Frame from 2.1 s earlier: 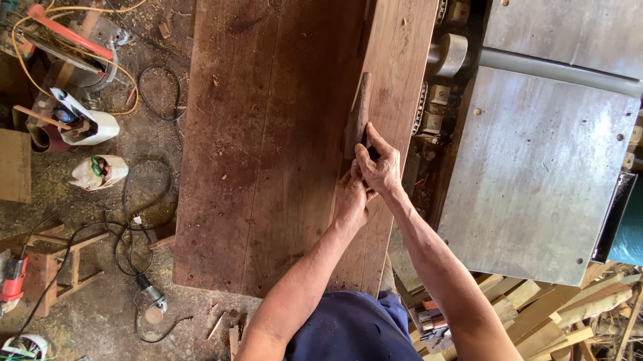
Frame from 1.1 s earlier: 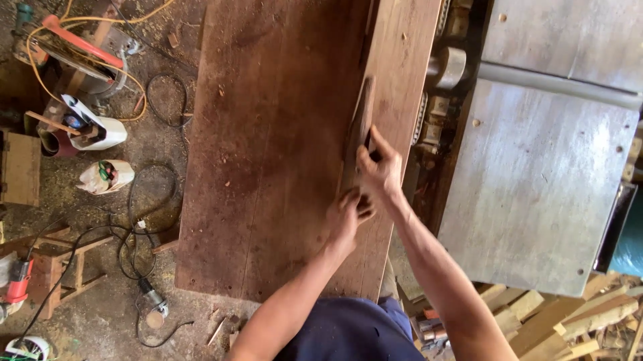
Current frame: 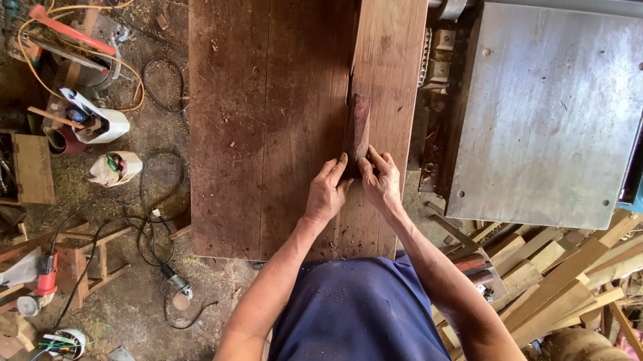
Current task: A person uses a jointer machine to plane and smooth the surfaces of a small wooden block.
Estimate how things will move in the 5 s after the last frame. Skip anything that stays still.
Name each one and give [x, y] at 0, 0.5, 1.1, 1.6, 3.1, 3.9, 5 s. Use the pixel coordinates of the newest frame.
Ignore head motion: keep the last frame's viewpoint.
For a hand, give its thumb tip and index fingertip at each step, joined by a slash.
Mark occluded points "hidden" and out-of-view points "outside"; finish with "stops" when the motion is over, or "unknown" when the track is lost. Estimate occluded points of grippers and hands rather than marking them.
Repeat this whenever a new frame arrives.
dark reddish-brown wooden block: [359, 134] [356, 117] [355, 111] [356, 106] [360, 83] [362, 71] [364, 42]
left hand: [352, 180]/[348, 154] [353, 167]/[347, 142] [352, 161]/[346, 136] [353, 155]/[347, 130] [359, 143]/[357, 140] [361, 106]/[373, 121] [361, 81]/[375, 88]
right hand: [362, 160]/[370, 146] [362, 144]/[368, 130] [362, 138]/[367, 125] [361, 133]/[366, 119] [366, 109]/[371, 93] [367, 100]/[372, 82] [368, 76]/[374, 56]

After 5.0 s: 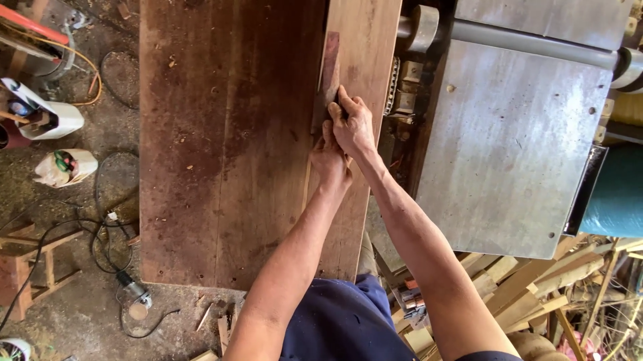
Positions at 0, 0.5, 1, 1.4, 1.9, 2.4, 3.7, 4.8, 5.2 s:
dark reddish-brown wooden block: [328, 77] [329, 67] [329, 55] [327, 47] [338, 149] [285, 181] [156, 231] stops
reddish-brown wooden block with pink face: hidden hidden hidden hidden hidden hidden [196, 304] [319, 256] [319, 204]
left hand: [324, 114]/[339, 122] [325, 111]/[337, 114] [324, 101]/[337, 105] [323, 96]/[335, 98] [336, 194]/[324, 197] [273, 218]/[266, 194] [193, 345]/[173, 328] [305, 311]/[307, 273] [314, 250]/[306, 224]
right hand: [334, 105]/[341, 85] [335, 96]/[342, 76] [336, 84]/[343, 66] [334, 73]/[341, 56] [341, 174]/[353, 152] [328, 230]/[323, 213] [244, 335]/[232, 299] [305, 278]/[322, 248] [315, 224]/[333, 205]

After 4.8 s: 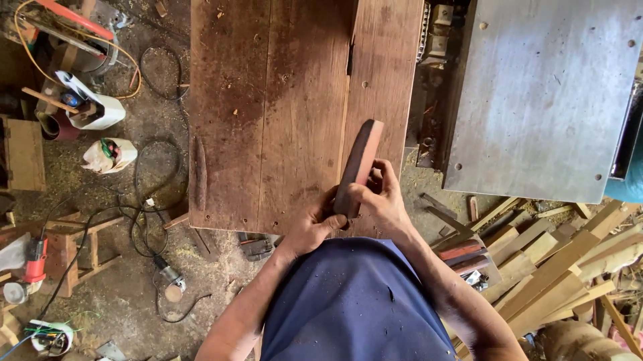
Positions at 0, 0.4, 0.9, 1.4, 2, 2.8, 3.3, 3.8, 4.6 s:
reddish-brown wooden block with pink face: [359, 167] [354, 135] [354, 107] [356, 82] [357, 75] [358, 71] [359, 60] [360, 54] [362, 33]
left hand: [347, 219]/[347, 188] [349, 184]/[341, 158] [351, 155]/[347, 128] [354, 132]/[348, 104] [354, 126]/[349, 98] [356, 123]/[350, 96] [360, 112]/[354, 91] [366, 99]/[371, 110] [365, 68]/[380, 81]
right hand: [347, 187]/[361, 163] [351, 151]/[367, 136] [352, 137]/[365, 118] [354, 113]/[368, 95] [355, 105]/[368, 86] [355, 105]/[369, 85] [357, 94]/[371, 73] [361, 85]/[373, 65] [363, 67]/[374, 48]

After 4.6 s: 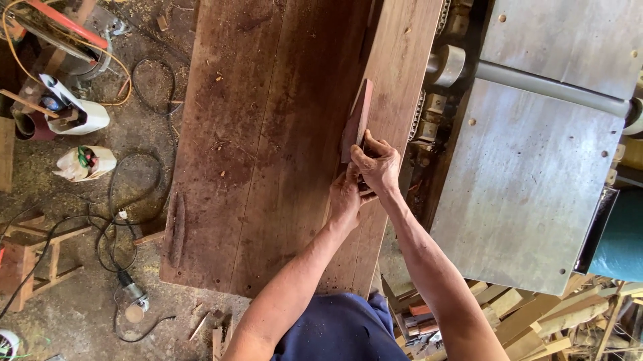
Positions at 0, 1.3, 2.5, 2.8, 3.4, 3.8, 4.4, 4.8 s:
reddish-brown wooden block with pink face: [357, 121] [364, 94] [346, 185] [346, 170] [347, 160] [347, 156] [348, 160] [348, 154]
left hand: [355, 160]/[369, 170] [362, 131]/[376, 141] [336, 228]/[335, 201] [337, 215]/[335, 188] [339, 207]/[336, 179] [338, 202]/[336, 174] [339, 206]/[337, 180] [340, 201]/[337, 174]
right hand: [354, 151]/[367, 133] [358, 120]/[373, 103] [343, 210]/[358, 192] [341, 196]/[355, 180] [344, 186]/[357, 171] [343, 181]/[357, 166] [341, 186]/[356, 170] [343, 179]/[358, 164]

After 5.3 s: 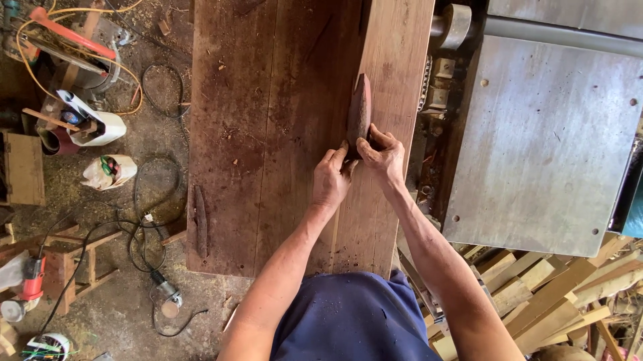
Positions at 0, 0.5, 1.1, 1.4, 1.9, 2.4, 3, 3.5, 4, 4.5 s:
reddish-brown wooden block with pink face: [360, 115] [362, 101] [364, 86] [365, 79] [369, 60] [377, 52] [357, 182] [356, 151] [356, 144] [356, 137]
left hand: [357, 163]/[349, 143] [361, 148]/[355, 150] [344, 195]/[340, 200] [320, 237]/[316, 231] [318, 236]/[314, 232] [317, 234]/[313, 229] [354, 224]/[350, 194] [351, 197]/[348, 167] [349, 190]/[347, 159] [349, 185]/[347, 154]
right hand: [359, 142]/[372, 125] [362, 128]/[375, 111] [361, 111]/[374, 94] [367, 99]/[377, 86] [371, 80]/[379, 67] [380, 76]/[389, 54] [357, 205]/[369, 184] [355, 176]/[367, 156] [354, 167]/[367, 149] [354, 161]/[366, 143]

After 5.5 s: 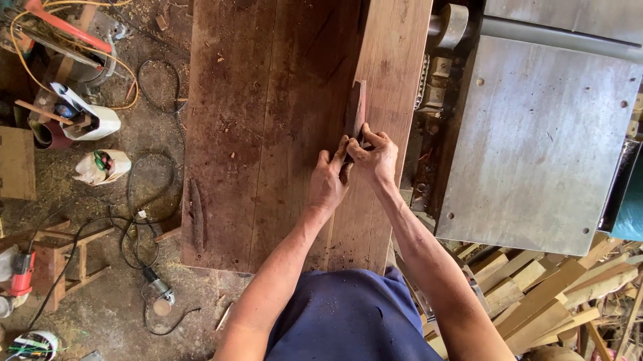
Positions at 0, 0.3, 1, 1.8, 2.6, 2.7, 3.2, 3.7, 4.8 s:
reddish-brown wooden block with pink face: [355, 120] [356, 115] [357, 101] [361, 84] [364, 63] [365, 62] [370, 37] [380, 219] outside
left hand: [350, 166]/[347, 139] [354, 161]/[349, 135] [356, 147]/[338, 140] [359, 154]/[342, 155] [331, 219]/[321, 223] [331, 219]/[322, 223] [329, 221]/[320, 225] [361, 244]/[372, 230] outside
right hand: [354, 142]/[365, 124] [355, 136]/[366, 117] [358, 122]/[369, 104] [361, 104]/[371, 87] [369, 78]/[378, 63] [369, 76]/[379, 62] [373, 53]/[366, 55] [396, 233]/[390, 221] outside

